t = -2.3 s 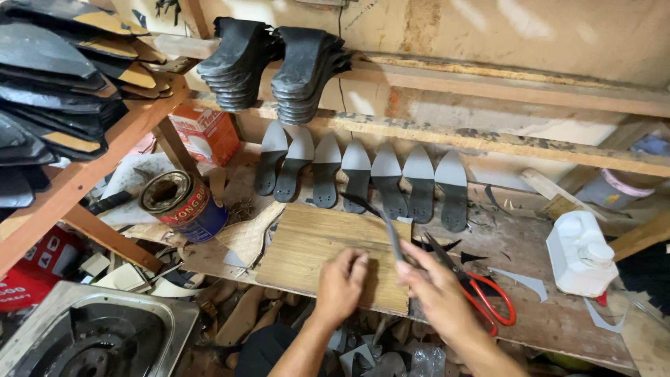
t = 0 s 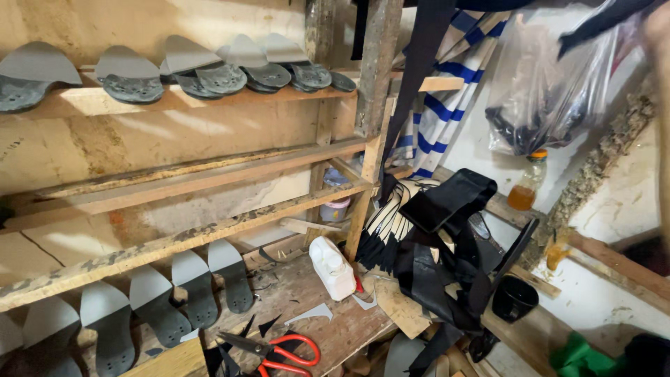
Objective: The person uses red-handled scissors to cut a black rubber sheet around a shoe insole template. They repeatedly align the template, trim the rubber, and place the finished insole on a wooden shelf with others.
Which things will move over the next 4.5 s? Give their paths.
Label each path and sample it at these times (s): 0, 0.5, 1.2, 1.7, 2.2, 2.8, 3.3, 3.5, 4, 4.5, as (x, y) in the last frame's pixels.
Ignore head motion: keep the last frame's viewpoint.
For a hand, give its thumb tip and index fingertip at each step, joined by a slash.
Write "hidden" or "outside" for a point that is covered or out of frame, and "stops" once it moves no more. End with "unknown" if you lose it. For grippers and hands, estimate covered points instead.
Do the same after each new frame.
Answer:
black sheet of material: hidden (579, 186) outside outside outside outside outside outside outside outside
left hand: (212, 364)/(203, 357) outside outside outside outside outside outside outside outside outside

